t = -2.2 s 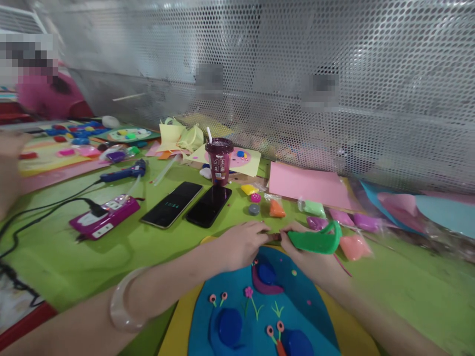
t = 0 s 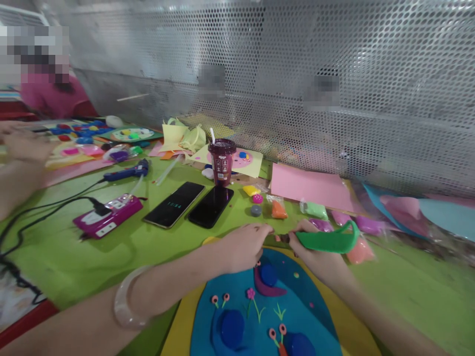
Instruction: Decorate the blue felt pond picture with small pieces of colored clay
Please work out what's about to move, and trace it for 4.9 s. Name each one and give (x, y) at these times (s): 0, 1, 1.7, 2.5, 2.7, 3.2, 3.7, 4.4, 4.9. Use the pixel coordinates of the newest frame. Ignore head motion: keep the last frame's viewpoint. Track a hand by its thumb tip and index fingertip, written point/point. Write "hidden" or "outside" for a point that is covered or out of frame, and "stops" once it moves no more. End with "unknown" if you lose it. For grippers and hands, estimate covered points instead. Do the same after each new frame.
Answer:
green utility knife: (324, 240) (340, 252) (328, 245) (337, 227) (326, 226) (318, 242) (318, 240) (324, 227) (318, 223)
left hand: (259, 248)/(272, 234) (257, 248)/(279, 230) (257, 250)/(279, 231) (256, 243)/(277, 224) (255, 243)/(273, 238) (258, 245)/(276, 242) stops
right hand: (291, 233)/(298, 242) (302, 250)/(294, 245) (300, 246)/(291, 243) (302, 231)/(297, 230) (296, 227)/(299, 234) (287, 235)/(294, 242) (288, 234)/(297, 241) (294, 224)/(292, 225) (295, 230)/(287, 227)

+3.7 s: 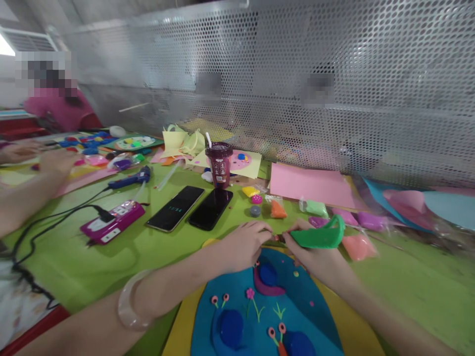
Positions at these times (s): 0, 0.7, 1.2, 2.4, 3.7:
green utility knife: (315, 237) (321, 224) (315, 221) (317, 220) (319, 222)
left hand: (259, 244)/(276, 242) (256, 246)/(275, 242) (252, 254)/(274, 242) stops
right hand: (286, 233)/(295, 239) (291, 223)/(289, 224) (292, 228)/(285, 225) stops

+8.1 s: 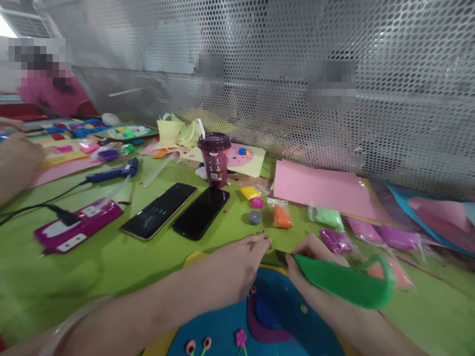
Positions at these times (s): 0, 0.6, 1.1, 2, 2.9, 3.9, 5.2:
green utility knife: (340, 281) (352, 257) (343, 274) (348, 275) (371, 261) (358, 257) (326, 263)
small peach clay piece: hidden (280, 255) (281, 255) (286, 256) (286, 256) (286, 256) (283, 246)
left hand: (250, 271)/(265, 261) (254, 271)/(281, 257) (251, 273)/(278, 259) (258, 268)/(279, 257) (285, 244)/(280, 246) (273, 239)/(276, 240) (267, 254)/(273, 251)
right hand: (289, 253)/(299, 265) (305, 243)/(312, 255) (298, 254)/(305, 266) (301, 249)/(310, 261) (317, 238)/(324, 247) (310, 238)/(316, 247) (294, 244)/(296, 252)

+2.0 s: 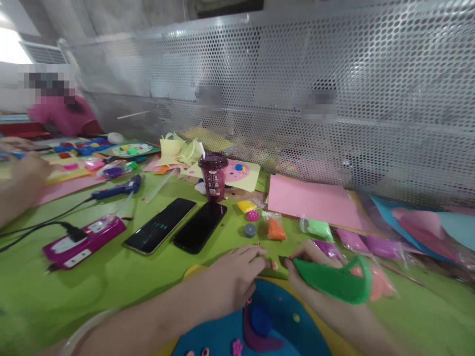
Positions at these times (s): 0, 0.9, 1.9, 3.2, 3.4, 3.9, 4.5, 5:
green utility knife: (329, 279) (346, 265) (337, 262) (312, 269) (310, 269) (325, 258) (329, 258) (326, 251)
small peach clay piece: (275, 266) (275, 266) (275, 266) (275, 256) (273, 255) (274, 253) (277, 266) (277, 265)
left hand: (253, 279)/(272, 267) (277, 254)/(273, 257) (267, 250)/(270, 251) (261, 265)/(267, 262) (262, 265)/(263, 264) (260, 262)/(272, 255) (277, 269)/(277, 266) (257, 267)/(274, 266)
right hand: (289, 257)/(298, 268) (301, 246)/(309, 254) (296, 247)/(302, 255) (284, 253)/(286, 261) (281, 251)/(284, 260) (291, 246)/(296, 256) (294, 247)/(300, 256) (296, 251)/(295, 253)

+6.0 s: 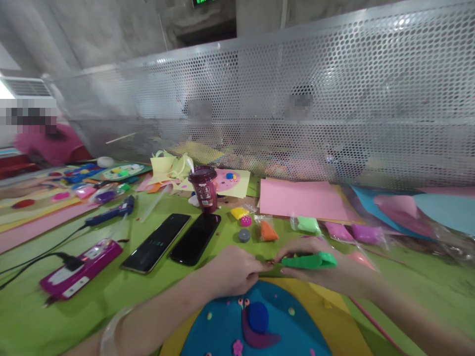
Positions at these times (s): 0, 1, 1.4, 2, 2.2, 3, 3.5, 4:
green utility knife: (307, 261) (308, 248) (306, 249) (306, 250) (306, 250) (296, 256) stops
small peach clay piece: (269, 264) (255, 260) stops
left hand: (252, 270)/(273, 269) (251, 262)/(254, 255) (256, 262)/(255, 261) (258, 251)/(258, 254) (251, 251)/(254, 252) (238, 266)/(255, 269) (236, 265)/(257, 266) (237, 265)/(257, 266)
right hand: (285, 265)/(275, 264) (280, 247)/(278, 247) (280, 251)/(276, 250) (279, 250)/(274, 248) (277, 251)/(273, 248) (272, 260)/(267, 258) stops

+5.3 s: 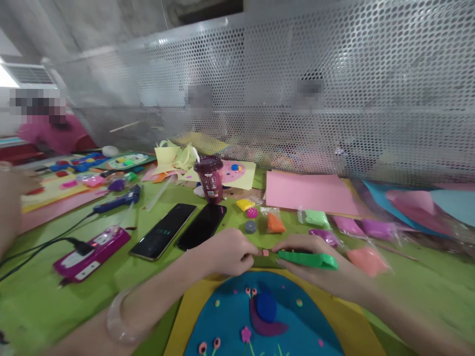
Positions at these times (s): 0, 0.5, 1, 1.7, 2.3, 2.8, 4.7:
green utility knife: (306, 260) (309, 247) (309, 272) (319, 272) (328, 272) hidden (319, 300)
left hand: (245, 254)/(260, 259) (245, 254)/(253, 259) (249, 256)/(246, 260) (251, 258)/(246, 261) (249, 248)/(251, 250) (252, 252)/(265, 249) (251, 252)/(266, 253)
right hand: (280, 260)/(270, 250) (279, 245)/(284, 248) (271, 258)/(285, 262) unknown

